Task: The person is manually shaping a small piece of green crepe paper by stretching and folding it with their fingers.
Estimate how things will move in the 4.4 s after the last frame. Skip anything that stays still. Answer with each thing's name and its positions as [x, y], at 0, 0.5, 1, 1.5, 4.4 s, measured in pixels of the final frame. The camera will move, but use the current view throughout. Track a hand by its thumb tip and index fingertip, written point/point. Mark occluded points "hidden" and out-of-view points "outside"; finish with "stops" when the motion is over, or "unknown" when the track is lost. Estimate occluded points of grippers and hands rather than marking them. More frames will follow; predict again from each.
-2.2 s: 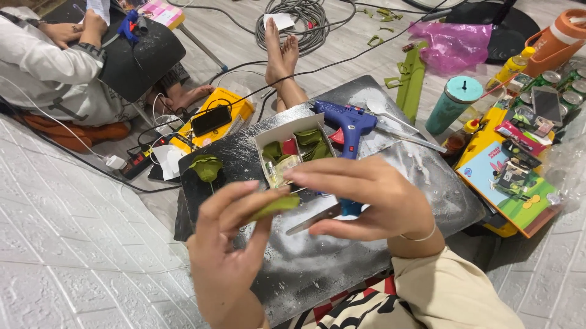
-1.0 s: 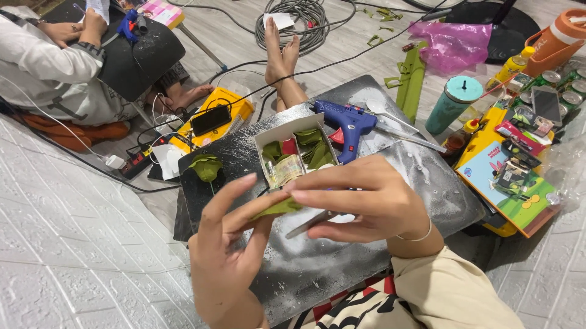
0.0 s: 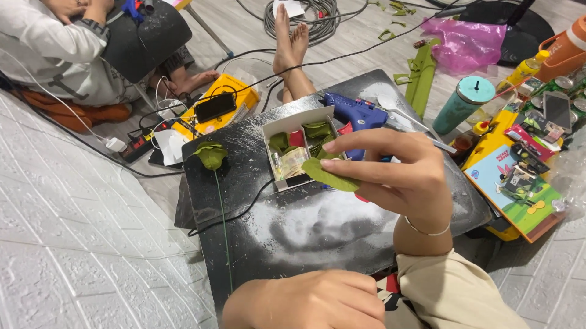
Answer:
green crepe paper petal: [329, 176] [308, 187] [307, 189] [298, 194] [298, 191]
left hand: outside outside outside outside outside/[343, 327]
right hand: [342, 181]/[330, 169] [322, 189]/[309, 181] [322, 191]/[308, 185] [319, 198]/[300, 190] [317, 194]/[299, 186]

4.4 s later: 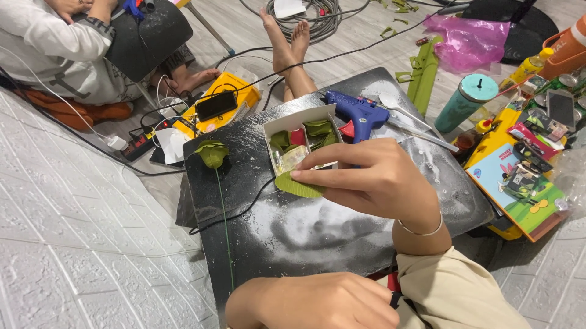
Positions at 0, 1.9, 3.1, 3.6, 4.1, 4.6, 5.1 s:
green crepe paper petal: [299, 186] [372, 155] [323, 171] [321, 173] [328, 175] [333, 206] [335, 209]
blue-handled scissors: hidden [412, 166] hidden hidden hidden [360, 196] [355, 198]
left hand: outside/[345, 324] [323, 289]/[321, 284] unknown
right hand: [318, 189]/[299, 181] [363, 150]/[377, 145] [327, 173]/[323, 164] [324, 175]/[319, 166] [334, 179]/[329, 167] [336, 214]/[322, 196] [329, 218]/[318, 200]

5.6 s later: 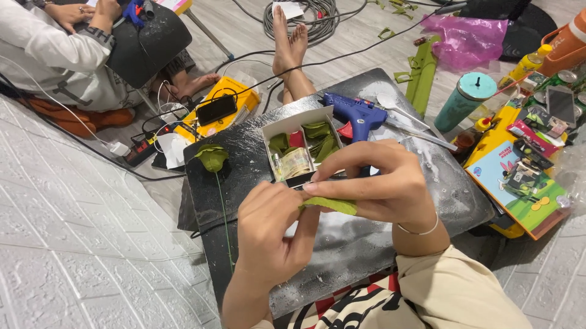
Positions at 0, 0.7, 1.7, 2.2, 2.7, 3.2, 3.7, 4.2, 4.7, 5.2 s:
green crepe paper petal: [329, 205] [298, 184] [303, 192] [318, 200] [310, 201] [333, 210] [331, 207] [303, 179] [332, 204] [331, 211]
blue-handled scissors: [352, 197] [357, 189] [354, 190] [360, 189] [366, 187] [366, 189] [367, 191] hidden hidden hidden
left hand: [320, 208]/[318, 203] [306, 198]/[311, 198] [309, 207]/[310, 210] [323, 215]/[319, 220] [318, 219]/[311, 221] [315, 221]/[315, 207] [310, 220]/[314, 202] [293, 197]/[300, 179] [305, 220]/[310, 204] [306, 214]/[310, 197]
right hand: [318, 202]/[314, 192] [333, 211]/[323, 157] [332, 210]/[321, 158] [330, 195]/[330, 179] [346, 209]/[329, 169] [326, 219]/[310, 208] [309, 197]/[318, 200] [371, 195]/[379, 170] [315, 218]/[299, 199] [318, 209]/[301, 206]

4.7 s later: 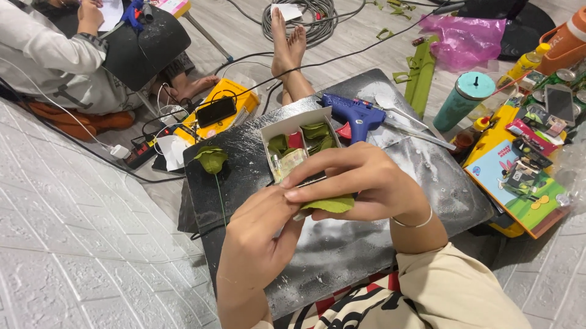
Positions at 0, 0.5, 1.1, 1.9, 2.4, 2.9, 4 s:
green crepe paper petal: [328, 204] [327, 211] [329, 218] [307, 250] [206, 215] [279, 267] [278, 284]
blue-handled scissors: hidden hidden hidden [329, 219] [295, 243] [260, 269] hidden
left hand: [302, 220]/[306, 204] [303, 214]/[306, 197] [305, 221]/[308, 202] [287, 264]/[302, 235] [203, 238]/[208, 210] [256, 272]/[260, 257] [268, 269]/[271, 256]
right hand: [311, 218]/[295, 200] [315, 209]/[297, 206] [314, 216]/[298, 210] [293, 250]/[315, 233] [277, 265]/[280, 238] [260, 251]/[246, 263] [274, 247]/[262, 263]

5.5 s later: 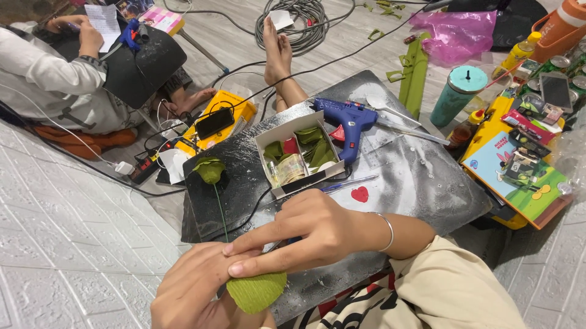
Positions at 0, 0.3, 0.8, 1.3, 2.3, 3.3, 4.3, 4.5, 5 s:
left hand: [267, 276]/[254, 258] [266, 274]/[254, 257] [269, 284]/[257, 269] [269, 283]/[256, 270] [267, 286]/[256, 269] [269, 287]/[258, 266] stops

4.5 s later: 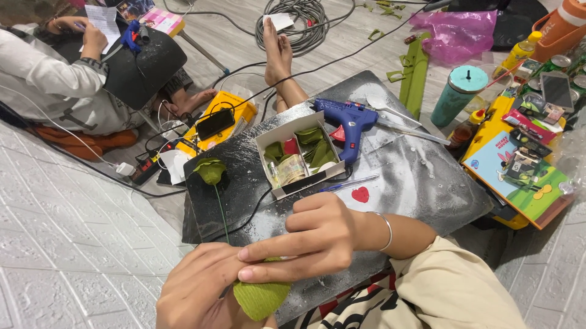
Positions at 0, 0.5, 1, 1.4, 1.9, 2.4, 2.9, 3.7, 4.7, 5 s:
left hand: [270, 286]/[259, 263] [270, 282]/[258, 263] [271, 282]/[259, 263] [270, 281]/[259, 264] [269, 281]/[260, 264] [268, 283]/[262, 261] [267, 280]/[264, 259] [282, 303]/[259, 265] [266, 283]/[253, 270] [268, 286]/[254, 269]
right hand: [249, 259]/[243, 272] [253, 256]/[243, 272] [252, 256]/[243, 272] [253, 254]/[243, 270] [253, 254]/[243, 270] [268, 258]/[259, 276] [265, 257]/[261, 269] [253, 260]/[244, 278] [254, 253]/[243, 269] [254, 254]/[243, 270]

